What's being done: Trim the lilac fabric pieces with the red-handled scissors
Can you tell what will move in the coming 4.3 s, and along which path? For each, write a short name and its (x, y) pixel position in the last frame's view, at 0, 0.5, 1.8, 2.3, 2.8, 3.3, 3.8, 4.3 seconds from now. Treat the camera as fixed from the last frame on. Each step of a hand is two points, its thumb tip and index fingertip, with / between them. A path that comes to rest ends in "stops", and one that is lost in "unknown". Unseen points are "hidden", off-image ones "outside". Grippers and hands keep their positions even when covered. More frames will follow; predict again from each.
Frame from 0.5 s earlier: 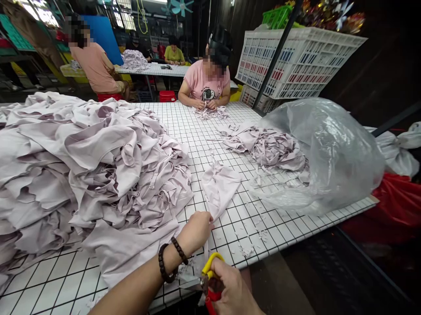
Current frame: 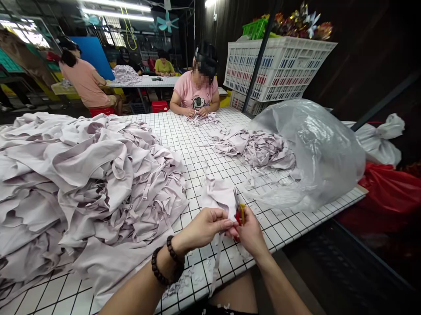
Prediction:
red and yellow handled scissors: (241, 213) (207, 180) (226, 222) (227, 225) (240, 212) (235, 186) (224, 194) (239, 190)
lilac fabric piece: (219, 198) (203, 196) (200, 203) (200, 203) (202, 208) (201, 201) (192, 219) (193, 211)
left hand: (237, 220)/(235, 229) (217, 201)/(223, 203) (207, 215)/(212, 221) (207, 217)/(212, 224) (196, 217)/(202, 224) (164, 201)/(172, 201) (157, 201)/(157, 212) (148, 212)/(146, 222)
right hand: (230, 220)/(234, 207) (202, 185)/(204, 176) (223, 233)/(232, 226) (222, 232)/(236, 229) (227, 222)/(238, 219) (223, 196)/(227, 191) (216, 202)/(219, 198) (228, 195)/(231, 190)

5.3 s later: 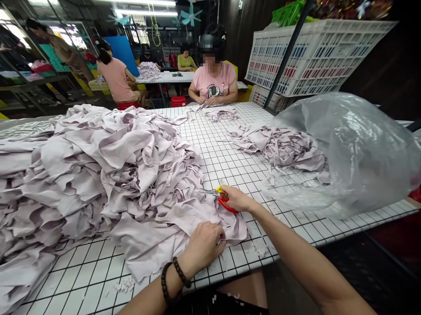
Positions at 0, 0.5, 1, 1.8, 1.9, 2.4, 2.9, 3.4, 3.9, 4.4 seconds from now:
red and yellow handled scissors: (220, 196) (278, 177) (275, 215) (257, 181) (246, 184) (250, 214) (245, 218) (244, 219) (247, 220) (262, 168)
lilac fabric piece: (214, 220) (201, 196) (215, 201) (231, 192) (225, 192) (221, 208) (218, 206) (216, 206) (219, 207) (207, 188)
left hand: (224, 240)/(224, 240) (176, 165)/(174, 166) (242, 198)/(249, 215) (232, 202)/(239, 205) (227, 203)/(235, 207) (221, 202)/(226, 210) (225, 207)/(230, 218) (224, 209)/(228, 220) (225, 209)/(229, 217) (202, 188)/(201, 184)
right hand: (223, 201)/(222, 197) (269, 184)/(271, 180) (263, 220)/(264, 211) (240, 185)/(246, 182) (232, 185)/(237, 180) (241, 224)/(254, 218) (235, 231)/(250, 221) (237, 226)/(252, 225) (239, 223)/(258, 225) (262, 169)/(264, 169)

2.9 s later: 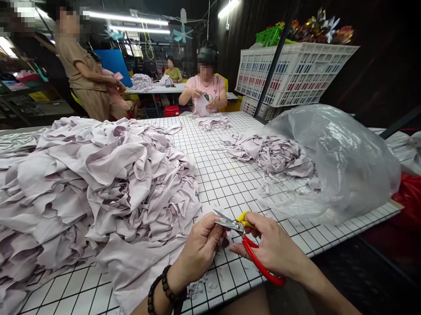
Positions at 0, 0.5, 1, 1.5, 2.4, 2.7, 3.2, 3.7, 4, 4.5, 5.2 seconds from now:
red and yellow handled scissors: (243, 234) (243, 235) (246, 235) (256, 177) (236, 231) (275, 214) (274, 221) (263, 214) (265, 219) (275, 230) (266, 246)
lilac fabric piece: (215, 222) (213, 223) (216, 223) (203, 201) hidden hidden hidden hidden hidden hidden hidden
lilac fabric piece: hidden hidden hidden hidden (267, 188) (251, 205) (255, 202) (254, 200) (255, 203) (255, 208) (256, 209)
left hand: (223, 224)/(228, 235) (221, 225)/(226, 237) (222, 225)/(227, 233) (198, 201)/(197, 197) (230, 195)/(230, 203) (233, 222)/(228, 219) (246, 229)/(245, 228) (240, 225)/(244, 232) (244, 228)/(248, 232) (247, 226)/(251, 235) (249, 232)/(252, 239)
right hand: (233, 249)/(248, 236) (235, 243)/(251, 240) (237, 239)/(257, 240) (257, 178)/(259, 178) (233, 232)/(231, 227) (267, 222)/(264, 214) (262, 223)/(265, 221) (247, 214)/(255, 216) (249, 218)/(258, 220) (257, 229)/(266, 235) (262, 255)/(273, 250)

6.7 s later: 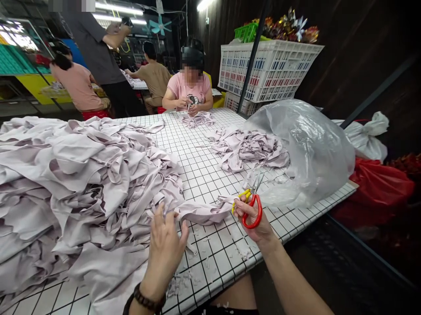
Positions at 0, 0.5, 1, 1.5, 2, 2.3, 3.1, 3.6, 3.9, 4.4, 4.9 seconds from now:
red and yellow handled scissors: (251, 201) (263, 232) (261, 229) (226, 222) (233, 233) (230, 233) (246, 223) (244, 172) (236, 180) (214, 261) (229, 206)
lilac fabric piece: (206, 212) (209, 221) (208, 216) (198, 217) (203, 216) (202, 215) (214, 220) (123, 155) hidden hidden hidden
lilac fabric piece: hidden hidden hidden hidden hidden hidden hidden (235, 159) (236, 157) (247, 188) (244, 187)
left hand: (186, 221)/(183, 220) (226, 222)/(229, 225) (218, 221)/(221, 225) (209, 221)/(217, 226) (214, 224)/(220, 230) (214, 225)/(218, 232) (207, 225)/(204, 214) (119, 143)/(111, 138) (176, 169)/(175, 166) (230, 212)/(237, 217) (220, 221)/(224, 221)
right hand: (238, 202)/(242, 201) (241, 235)/(250, 233) (244, 230)/(248, 224) (216, 224)/(221, 219) (226, 247)/(236, 236) (222, 244)/(236, 236) (237, 225)/(251, 228) (243, 170)/(247, 170) (238, 183)/(237, 180) (216, 275)/(220, 268) (233, 208)/(230, 206)

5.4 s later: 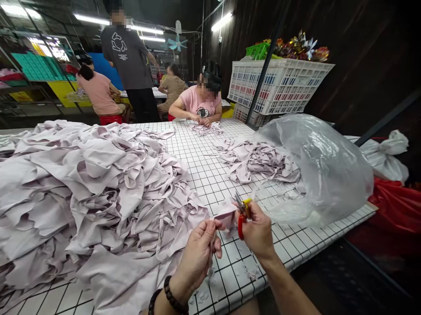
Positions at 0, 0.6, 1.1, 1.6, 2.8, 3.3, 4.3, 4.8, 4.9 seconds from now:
red and yellow handled scissors: (243, 213) (258, 247) (253, 246) (250, 249) (248, 215) (272, 225) (243, 239) (248, 251) (247, 251)
lilac fabric piece: (226, 215) (234, 214) (236, 215) (235, 216) (220, 223) (210, 220) (211, 227) (216, 228) (215, 228)
left hand: (215, 219)/(221, 225) (227, 229)/(233, 236) (229, 236)/(234, 245) (230, 240)/(234, 249) (200, 217)/(203, 223) (222, 238)/(223, 247) (222, 235)/(231, 243) (227, 240)/(230, 253) (227, 241)/(230, 254)
right hand: (239, 213)/(239, 211) (249, 260)/(261, 254) (243, 264)/(259, 254) (240, 266)/(256, 256) (253, 220)/(250, 216) (256, 224)/(263, 223) (233, 243)/(235, 236) (240, 269)/(253, 255) (238, 270)/(252, 256)

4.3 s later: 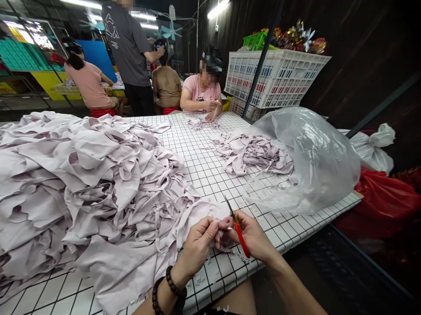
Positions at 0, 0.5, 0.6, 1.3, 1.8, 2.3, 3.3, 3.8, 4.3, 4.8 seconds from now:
red and yellow handled scissors: (237, 226) (242, 236) (241, 237) (242, 240) (243, 183) (222, 199) (233, 222) (245, 219) (240, 227) (243, 234)
lilac fabric piece: (207, 215) (211, 216) (211, 216) (212, 217) (216, 220) (170, 167) hidden hidden hidden hidden
lilac fabric piece: hidden hidden hidden hidden (236, 162) (229, 174) (221, 195) (223, 205) (220, 205) (219, 206)
left hand: (217, 222)/(225, 230) (221, 227)/(224, 239) (222, 228)/(225, 239) (222, 231)/(228, 241) (198, 214)/(202, 206) (176, 180)/(173, 176) (229, 210)/(234, 214) (234, 231)/(237, 239) (224, 223)/(230, 229) (227, 226)/(230, 236)
right hand: (227, 229)/(230, 224) (234, 253)/(246, 240) (232, 254)/(245, 241) (235, 247)/(251, 245) (241, 186)/(244, 186) (228, 199)/(224, 198) (238, 224)/(239, 225) (236, 221)/(238, 217) (229, 227)/(234, 227) (237, 245)/(248, 238)

